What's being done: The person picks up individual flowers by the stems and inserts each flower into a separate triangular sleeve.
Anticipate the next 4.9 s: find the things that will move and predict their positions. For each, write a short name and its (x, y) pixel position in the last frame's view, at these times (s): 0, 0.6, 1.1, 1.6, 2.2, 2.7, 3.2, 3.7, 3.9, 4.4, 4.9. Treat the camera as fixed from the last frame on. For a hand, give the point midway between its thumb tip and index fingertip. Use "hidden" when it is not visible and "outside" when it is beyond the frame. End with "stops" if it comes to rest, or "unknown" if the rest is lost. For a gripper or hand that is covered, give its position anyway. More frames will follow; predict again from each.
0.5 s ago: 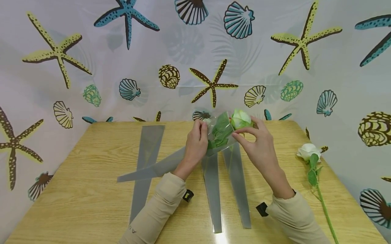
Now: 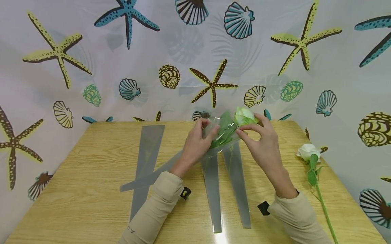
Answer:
pale green rose: (224, 133) (224, 134) (223, 134) (221, 135) (218, 138) (218, 140) stops
left hand: (215, 125) (223, 136) (222, 133) (221, 133) (221, 133) (222, 134) stops
right hand: (237, 131) (238, 131) (240, 130) (240, 130) (238, 132) (237, 134) (237, 137) (236, 136) (235, 137) (235, 140) (234, 142)

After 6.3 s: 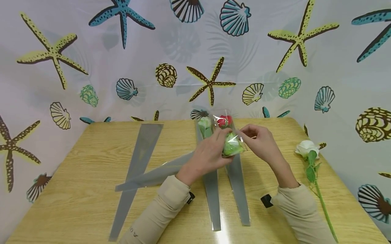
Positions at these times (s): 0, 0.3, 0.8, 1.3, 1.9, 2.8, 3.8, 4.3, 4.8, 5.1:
pale green rose: (227, 148) (228, 149) (227, 150) (218, 145) (211, 138) (215, 148) stops
gray triangular plastic sleeve: (180, 165) (181, 165) (180, 162) (185, 157) (185, 154) (186, 162) (188, 164) stops
left hand: (232, 142) (232, 143) (234, 144) (227, 142) (221, 137) (223, 145) (227, 146) stops
right hand: (237, 133) (237, 133) (242, 135) (241, 134) (238, 132) (239, 144) (234, 146) (231, 148) stops

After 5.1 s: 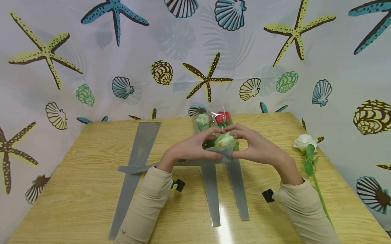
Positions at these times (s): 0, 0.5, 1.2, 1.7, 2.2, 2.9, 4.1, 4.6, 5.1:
pale green rose: (215, 145) (215, 144) (222, 138) (223, 135) (220, 126) (219, 127) (212, 128) (210, 131) (209, 134)
gray triangular plastic sleeve: (185, 163) (185, 162) (186, 160) (185, 160) (186, 155) (187, 156) (182, 158) (178, 159) (175, 158)
left hand: (224, 143) (224, 143) (221, 144) (221, 140) (218, 129) (220, 130) (218, 126) (219, 124) (212, 119)
right hand: (227, 147) (228, 145) (236, 136) (237, 134) (245, 121) (242, 124) (233, 126) (227, 129) (225, 127)

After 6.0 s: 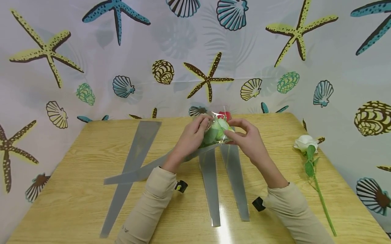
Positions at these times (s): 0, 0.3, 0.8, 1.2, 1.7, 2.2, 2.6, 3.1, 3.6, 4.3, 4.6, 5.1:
pale green rose: (210, 136) (208, 135) (209, 133) (209, 130) (209, 128) (207, 127) (208, 130) (205, 131) (216, 124) (188, 116) (173, 133) (168, 135)
gray triangular plastic sleeve: (175, 159) (176, 158) (179, 157) (180, 156) (182, 154) (182, 154) (183, 154) (182, 154) (190, 150) (187, 159) (181, 168) (175, 165)
left hand: (211, 120) (205, 124) (203, 129) (202, 123) (203, 121) (202, 119) (203, 121) (203, 121) (209, 114) (184, 135) (174, 145) (170, 145)
right hand: (226, 127) (227, 126) (229, 123) (227, 120) (233, 118) (230, 121) (229, 123) (228, 122) (206, 137) (196, 125) (189, 131) (184, 135)

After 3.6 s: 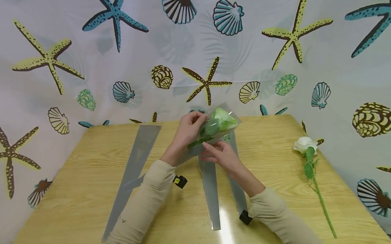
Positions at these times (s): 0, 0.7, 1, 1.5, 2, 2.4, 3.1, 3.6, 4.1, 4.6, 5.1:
pale green rose: (211, 128) (186, 120) (172, 137) (167, 138) (167, 138) (173, 130) stops
gray triangular plastic sleeve: (188, 153) (186, 162) (180, 171) (175, 169) (173, 169) (177, 173) stops
gray triangular plastic sleeve: (134, 165) (134, 165) (134, 165) (134, 165) (132, 169) (134, 167) (162, 154) (171, 162) (168, 162) stops
left hand: (207, 118) (183, 139) (174, 149) (170, 149) (149, 140) (147, 144) (179, 132) (201, 143) (202, 136) stops
right hand: (205, 140) (195, 128) (188, 134) (184, 138) (179, 140) (182, 143) (203, 128) (216, 133) (208, 136) (206, 139) (203, 132)

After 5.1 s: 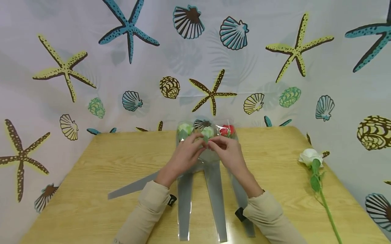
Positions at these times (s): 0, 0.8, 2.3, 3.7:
gray triangular plastic sleeve: (172, 171) (167, 173) (184, 161) (182, 164)
left hand: (207, 146) (212, 149) (212, 158) (208, 159)
right hand: (209, 141) (206, 154) (215, 148) (233, 143)

